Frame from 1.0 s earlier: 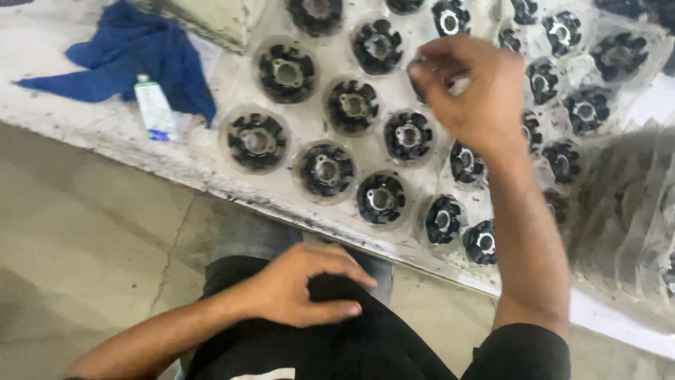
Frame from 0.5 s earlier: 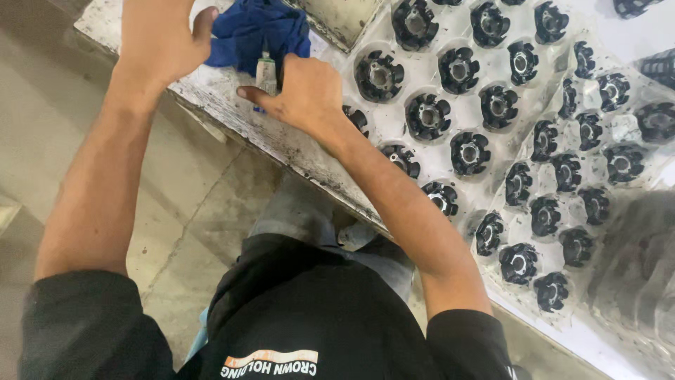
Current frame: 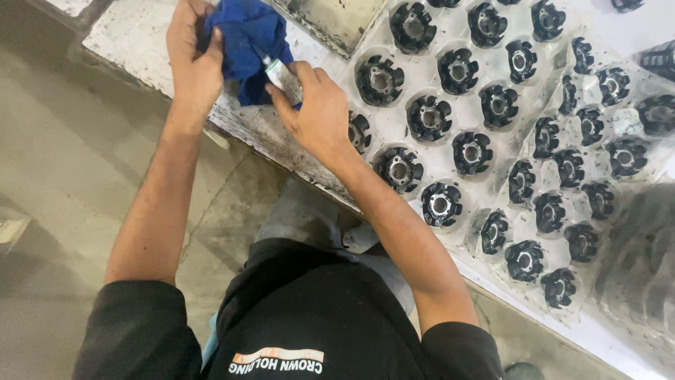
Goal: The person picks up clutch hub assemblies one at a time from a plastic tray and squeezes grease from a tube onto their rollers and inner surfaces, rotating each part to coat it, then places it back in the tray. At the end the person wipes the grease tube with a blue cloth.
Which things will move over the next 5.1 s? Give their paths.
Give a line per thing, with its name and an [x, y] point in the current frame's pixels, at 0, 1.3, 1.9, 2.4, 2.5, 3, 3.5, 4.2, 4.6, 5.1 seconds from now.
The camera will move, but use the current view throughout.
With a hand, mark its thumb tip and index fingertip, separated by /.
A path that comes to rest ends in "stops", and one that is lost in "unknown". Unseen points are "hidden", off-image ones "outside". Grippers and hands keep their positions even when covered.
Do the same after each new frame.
blue cloth: [247, 44] [272, 123] [289, 144] [289, 155] [290, 158] [296, 162] [297, 170] [301, 183] [295, 183] [286, 181]
white grease tube: [283, 80] [308, 159] [316, 181] [312, 195] [313, 199] [316, 202] [314, 217] [322, 220] [318, 220] [310, 223]
left hand: [229, 3]/outside [262, 128]/[264, 112] [285, 150]/[286, 131] [281, 163]/[285, 145] [284, 165]/[286, 147] [298, 174]/[296, 156] [298, 185]/[293, 165] [294, 193]/[301, 174] [287, 195]/[293, 173] [286, 193]/[282, 169]
right hand: [259, 77]/[283, 55] [327, 177]/[325, 163] [330, 192]/[334, 202] [314, 215]/[311, 221] [317, 216]/[312, 224] [319, 215]/[311, 217] [326, 218]/[327, 230] [310, 231]/[308, 232] [315, 228]/[307, 233] [318, 231]/[310, 234]

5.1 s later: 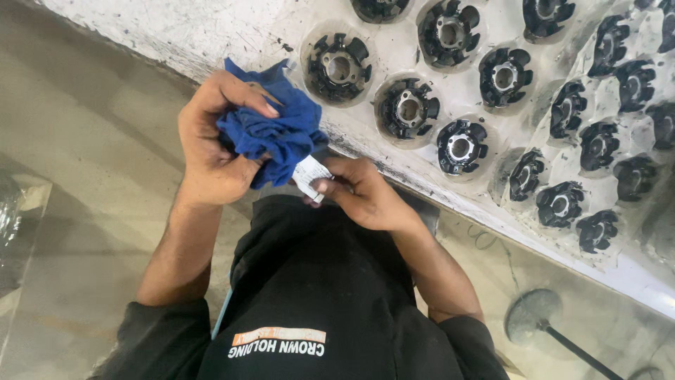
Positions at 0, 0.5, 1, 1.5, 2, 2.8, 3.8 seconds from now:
blue cloth: [272, 127] [273, 137] [269, 140] [265, 131] [263, 139] [257, 179] [285, 165]
white grease tube: [309, 174] [306, 188] [310, 190] [321, 202] [306, 215] [322, 228] [325, 233]
left hand: [269, 143]/[260, 112] [248, 160]/[263, 125] [252, 158]/[255, 119] [264, 146]/[252, 109] [256, 163]/[251, 121] [240, 220]/[243, 164] [278, 175]/[276, 135]
right hand: [318, 183]/[310, 186] [318, 210]/[300, 210] [322, 212]/[304, 212] [335, 253]/[315, 225] [332, 280]/[329, 251] [339, 246]/[352, 232] [335, 270]/[324, 274]

